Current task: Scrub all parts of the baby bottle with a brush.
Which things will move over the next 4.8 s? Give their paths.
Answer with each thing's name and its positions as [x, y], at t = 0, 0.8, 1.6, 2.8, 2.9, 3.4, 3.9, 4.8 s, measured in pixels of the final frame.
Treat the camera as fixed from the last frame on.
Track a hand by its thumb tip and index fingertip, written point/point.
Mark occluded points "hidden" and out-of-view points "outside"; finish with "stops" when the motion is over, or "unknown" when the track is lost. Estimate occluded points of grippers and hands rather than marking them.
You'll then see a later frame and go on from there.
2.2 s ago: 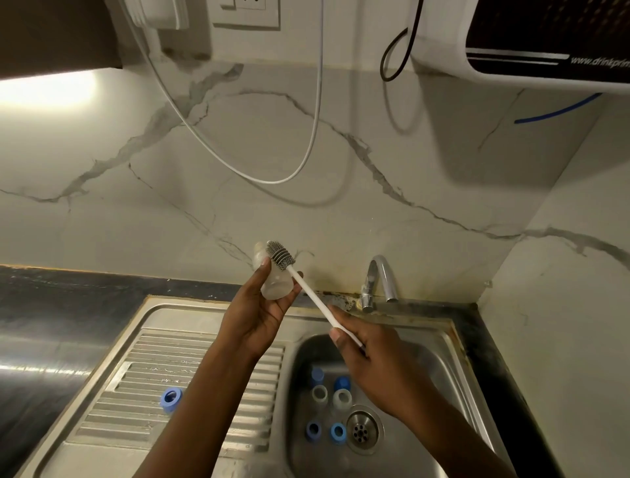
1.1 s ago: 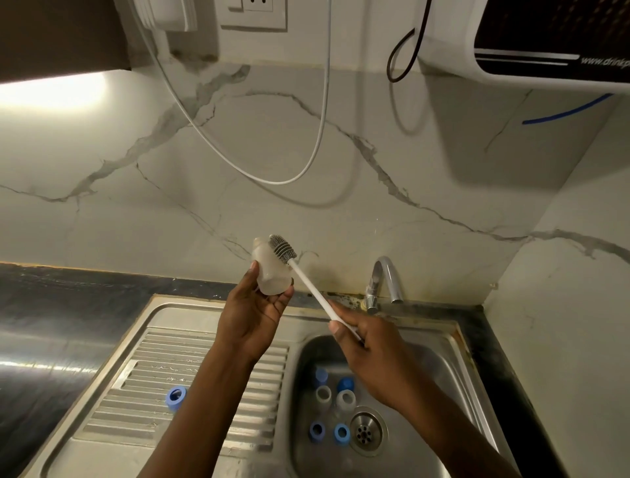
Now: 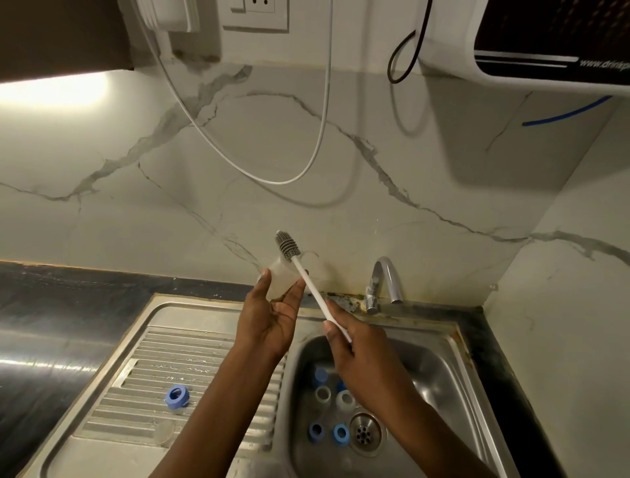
clear plastic baby bottle: [285, 275] [277, 278] [264, 269] [271, 275] [264, 275] [260, 274] stops
white bottle brush with gray bristles: [327, 312] [324, 313] [323, 320] [323, 318] [320, 325] [322, 318] [326, 318] [331, 321]
left hand: [274, 274]/[287, 275] [267, 271]/[279, 272] [255, 267]/[267, 266] [262, 269]/[276, 271] [254, 270]/[269, 272] [259, 269]/[268, 272] [266, 272]/[253, 260] [255, 268]/[255, 264]
right hand: [326, 323]/[327, 292] [324, 320]/[324, 291] [324, 326]/[325, 296] [323, 325]/[324, 293] [321, 333]/[323, 301] [323, 329]/[323, 299] [332, 329]/[329, 297] [339, 335]/[336, 301]

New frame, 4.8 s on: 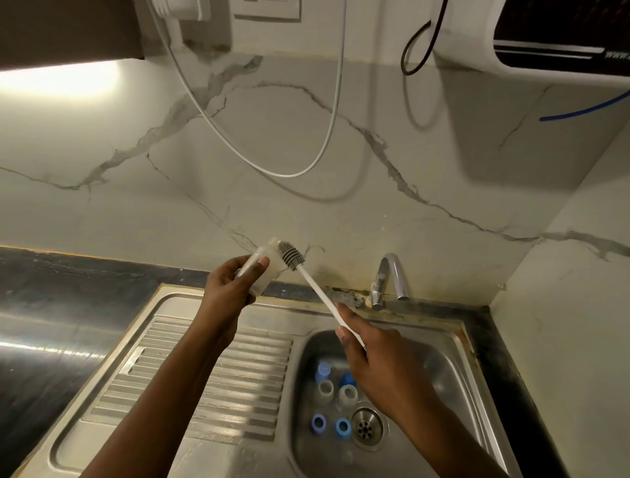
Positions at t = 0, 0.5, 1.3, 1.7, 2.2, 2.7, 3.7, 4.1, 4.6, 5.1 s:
clear plastic baby bottle: [262, 267] [261, 275] [261, 272] [267, 275] [256, 267] [263, 276] [253, 271] [266, 277] [278, 290] [248, 270]
white bottle brush with gray bristles: [337, 315] [331, 311] [338, 317] [338, 310] [334, 313] [329, 315] [337, 325] [336, 325] [342, 322] [349, 330]
left hand: [261, 260]/[261, 257] [266, 268]/[264, 258] [278, 275]/[261, 254] [288, 289]/[277, 256] [272, 275]/[256, 250] [255, 266]/[259, 273] [242, 263]/[263, 276] [253, 264]/[262, 272] [266, 274]/[277, 285] [236, 257]/[244, 264]
right hand: [344, 329]/[342, 295] [332, 315]/[330, 286] [342, 324]/[341, 294] [338, 314]/[338, 288] [338, 321]/[337, 289] [333, 324]/[330, 291] [342, 337]/[338, 303] [338, 334]/[336, 307] [345, 330]/[342, 301] [358, 340]/[353, 303]

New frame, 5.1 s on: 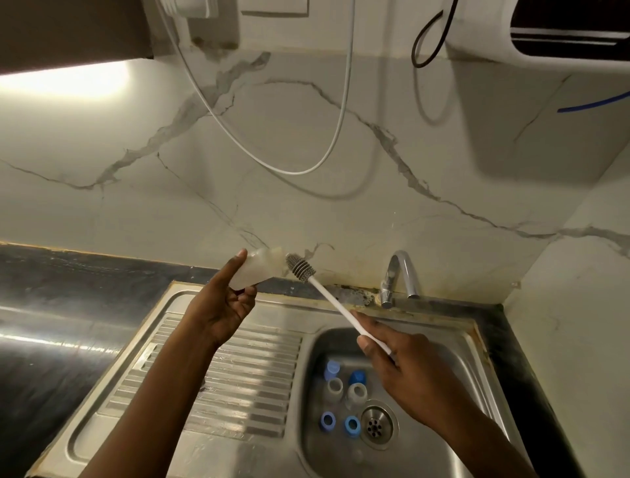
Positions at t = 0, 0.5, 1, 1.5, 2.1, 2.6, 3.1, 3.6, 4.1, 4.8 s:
clear plastic baby bottle: [257, 268] [254, 281] [277, 291] [266, 285] [264, 288] [268, 281] [268, 284] [260, 284] [257, 279] [248, 295]
white bottle brush with gray bristles: [359, 328] [341, 335] [329, 344] [334, 337] [327, 337] [327, 327] [323, 335] [321, 351] [327, 340] [316, 359]
left hand: [245, 255]/[253, 262] [251, 259]/[253, 261] [277, 273]/[276, 266] [261, 262]/[263, 265] [257, 269]/[260, 266] [262, 264]/[254, 261] [260, 264]/[261, 265] [253, 265]/[247, 263] [249, 257]/[249, 264] [234, 274]/[236, 279]
right hand: [368, 339]/[363, 301] [347, 345]/[336, 311] [327, 345]/[316, 347] [334, 344]/[320, 320] [328, 343]/[321, 315] [324, 333]/[318, 322] [323, 338]/[309, 327] [321, 355]/[312, 324] [330, 346]/[320, 318] [320, 366]/[309, 333]

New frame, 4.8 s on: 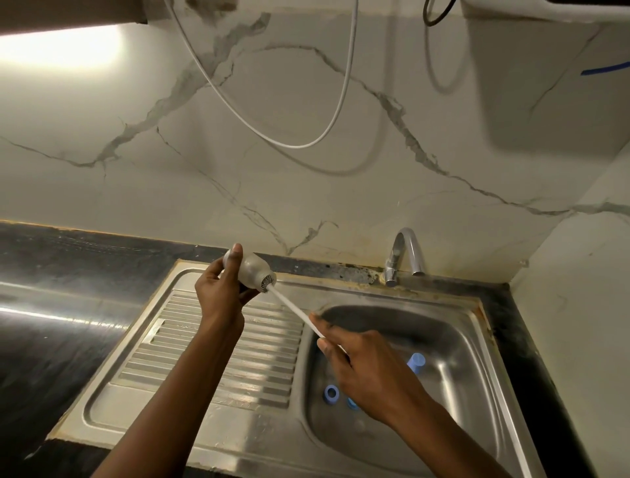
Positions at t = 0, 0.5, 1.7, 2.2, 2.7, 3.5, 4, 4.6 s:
clear plastic baby bottle: [252, 271] [272, 271] [299, 273] [398, 346] [431, 374] [427, 381] stops
white bottle brush with gray bristles: [320, 333] [322, 322] [425, 364] [498, 386] [508, 404] [478, 382] [373, 351] [279, 352]
left hand: [238, 249]/[240, 256] [265, 251]/[260, 256] [293, 256]/[288, 262] [402, 331]/[386, 329] [442, 390]/[429, 366] [433, 392]/[413, 362] [334, 361]/[326, 349] [207, 356]/[188, 345]
right hand: [323, 339]/[312, 308] [321, 327]/[319, 289] [427, 361]/[413, 336] [495, 382]/[485, 356] [505, 400]/[498, 374] [475, 376]/[466, 352] [371, 345]/[361, 324] [276, 349]/[266, 330]

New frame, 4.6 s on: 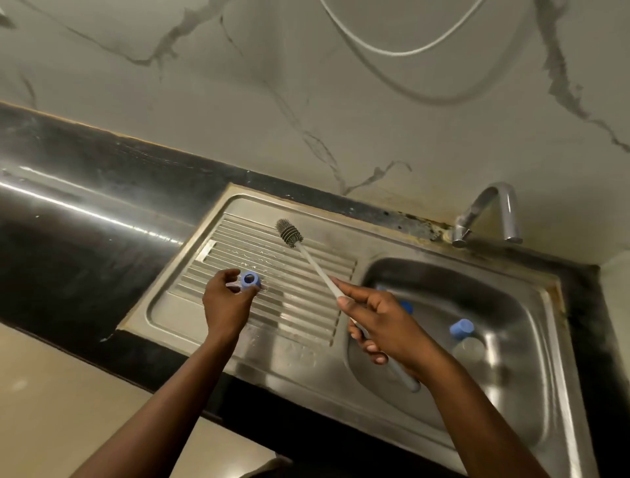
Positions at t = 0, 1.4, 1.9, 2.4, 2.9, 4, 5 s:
white bottle brush with gray bristles: [343, 299] [366, 287] [384, 300] [381, 309] [377, 314] [400, 305] [401, 284]
blue bottle collar ring: [249, 281] [291, 243] [306, 244] [314, 244] [310, 238] [317, 237] [337, 232]
left hand: [258, 285]/[241, 271] [285, 230]/[297, 240] [306, 230]/[316, 241] [313, 227]/[319, 241] [313, 221]/[317, 236] [320, 217]/[326, 234] [340, 229]/[342, 223]
right hand: [340, 296]/[331, 273] [371, 297]/[367, 259] [383, 301]/[370, 280] [380, 310]/[364, 288] [378, 312]/[362, 286] [400, 301]/[389, 278] [397, 284]/[391, 259]

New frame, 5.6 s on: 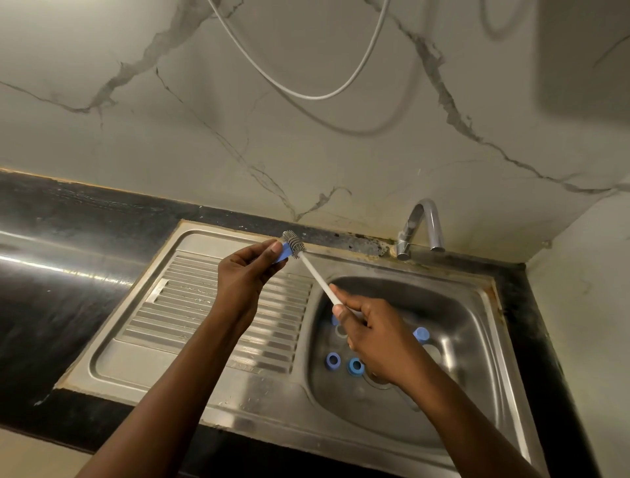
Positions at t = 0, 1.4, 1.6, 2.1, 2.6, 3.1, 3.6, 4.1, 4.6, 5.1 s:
white bottle brush with gray bristles: [338, 304] [334, 313] [337, 312] [337, 311] [340, 306] [334, 318] [332, 300] [343, 308] [341, 296] [356, 316]
blue bottle collar ring: [282, 251] [270, 248] [276, 251] [277, 247] [287, 256] [269, 250] [285, 255] [278, 251] [293, 260] [291, 262]
left hand: [276, 247]/[279, 244] [266, 245]/[269, 241] [270, 251]/[274, 246] [265, 244]/[280, 244] [274, 250]/[290, 252] [258, 244]/[272, 246] [273, 251]/[288, 249] [272, 250]/[280, 245] [295, 267]/[289, 248] [296, 271]/[283, 240]
right hand: [336, 306]/[327, 282] [333, 316]/[329, 288] [334, 316]/[331, 288] [332, 314]/[329, 288] [337, 309]/[336, 280] [336, 320]/[328, 290] [331, 301]/[328, 273] [344, 310]/[338, 281] [340, 298]/[336, 270] [357, 317]/[348, 290]

